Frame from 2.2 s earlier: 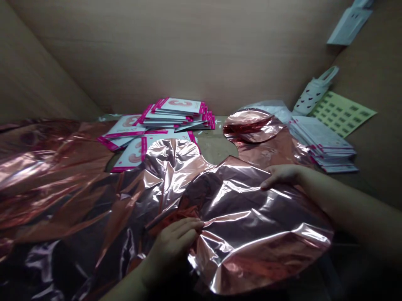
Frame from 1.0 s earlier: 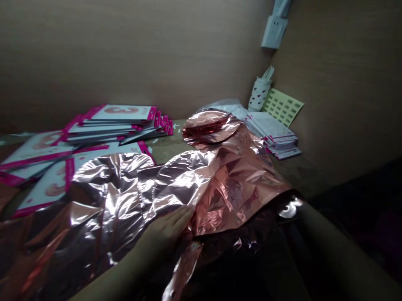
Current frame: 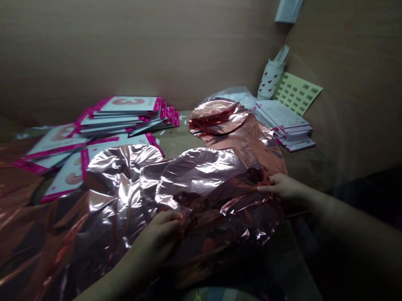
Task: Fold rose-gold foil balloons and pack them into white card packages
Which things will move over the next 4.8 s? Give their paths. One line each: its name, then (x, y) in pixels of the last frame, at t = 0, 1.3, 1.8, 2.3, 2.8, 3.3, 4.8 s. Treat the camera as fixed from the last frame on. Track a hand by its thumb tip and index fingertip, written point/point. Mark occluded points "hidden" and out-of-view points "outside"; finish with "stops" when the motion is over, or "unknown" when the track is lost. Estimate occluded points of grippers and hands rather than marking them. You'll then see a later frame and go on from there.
rose-gold foil balloon: (214, 196) (204, 197) (214, 202) (180, 206) (198, 190) (195, 195) (214, 218)
left hand: (182, 230)/(187, 234) (213, 232)/(226, 212) (226, 206)/(230, 183) (135, 264)/(144, 238) (193, 212)/(192, 187) (190, 218)/(183, 188) (178, 194)/(186, 201)
right hand: (256, 190)/(261, 195) (254, 196)/(239, 191) (238, 167)/(235, 172) (221, 153)/(226, 160) (224, 148)/(229, 157) (207, 163)/(208, 156) (223, 219)/(207, 215)

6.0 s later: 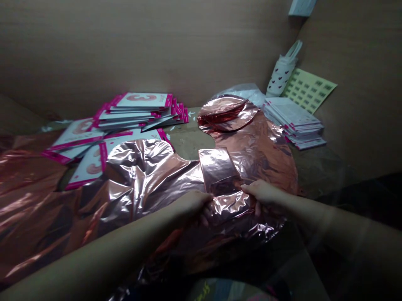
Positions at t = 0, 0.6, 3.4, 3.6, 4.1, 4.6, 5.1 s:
rose-gold foil balloon: (223, 186) (226, 205) hidden hidden (251, 168) (250, 177) (259, 180)
white card package: hidden hidden (252, 144) (218, 185) (219, 200) (201, 215) (200, 216)
left hand: (214, 194)/(211, 211) (222, 241)/(236, 227) unknown
right hand: (241, 186)/(246, 201) (258, 211)/(257, 207) (245, 166)/(247, 169) (195, 242)/(200, 220) (251, 160)/(246, 155) (245, 173)/(242, 168) (252, 171)/(250, 169)

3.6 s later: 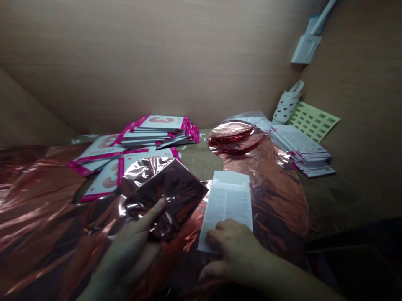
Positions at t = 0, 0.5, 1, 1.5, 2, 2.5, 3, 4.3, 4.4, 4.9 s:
rose-gold foil balloon: hidden (261, 194) (259, 203) (269, 208) (263, 203) (267, 212) (255, 215) (238, 198) (232, 193) (221, 191)
white card package: (227, 209) (227, 226) (208, 242) (208, 243) (206, 238) (205, 239) (200, 241) (197, 240) (199, 236) (223, 269)
right hand: (201, 275)/(207, 248) (262, 186)/(256, 180) (254, 198)/(251, 192) (262, 197)/(260, 194) (265, 201)/(266, 197) (263, 209)/(259, 202) (235, 196)/(240, 200) (232, 199)/(225, 188) (236, 193)/(231, 184) (218, 183)/(222, 183)

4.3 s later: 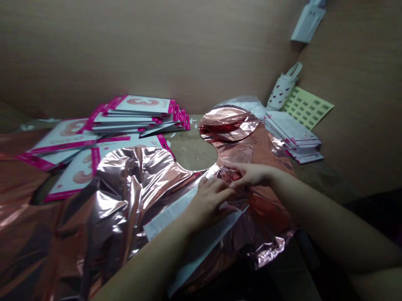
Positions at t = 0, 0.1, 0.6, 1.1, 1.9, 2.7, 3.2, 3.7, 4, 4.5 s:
rose-gold foil balloon: (234, 187) (228, 182) (216, 181) (222, 198) hidden hidden hidden hidden hidden hidden
white card package: (193, 232) (196, 228) (224, 260) (220, 272) (224, 248) (235, 258) (229, 247) (215, 189) (202, 216) (204, 208)
left hand: (235, 205)/(231, 190) (221, 184)/(211, 171) (208, 185)/(209, 193) (203, 194)/(217, 197) (210, 216)/(210, 207) (221, 226)/(224, 218) (211, 221)/(214, 211) (208, 227)/(148, 183) (180, 268)/(193, 251) (199, 258)/(201, 251)
right hand: (228, 188)/(220, 177) (233, 182)/(227, 173) (214, 173)/(218, 172) (219, 195)/(219, 187) (216, 203)/(209, 203) (221, 210)/(220, 213) (259, 208)/(254, 212) (236, 207)/(214, 179) (230, 237)/(214, 229) (234, 245)/(234, 246)

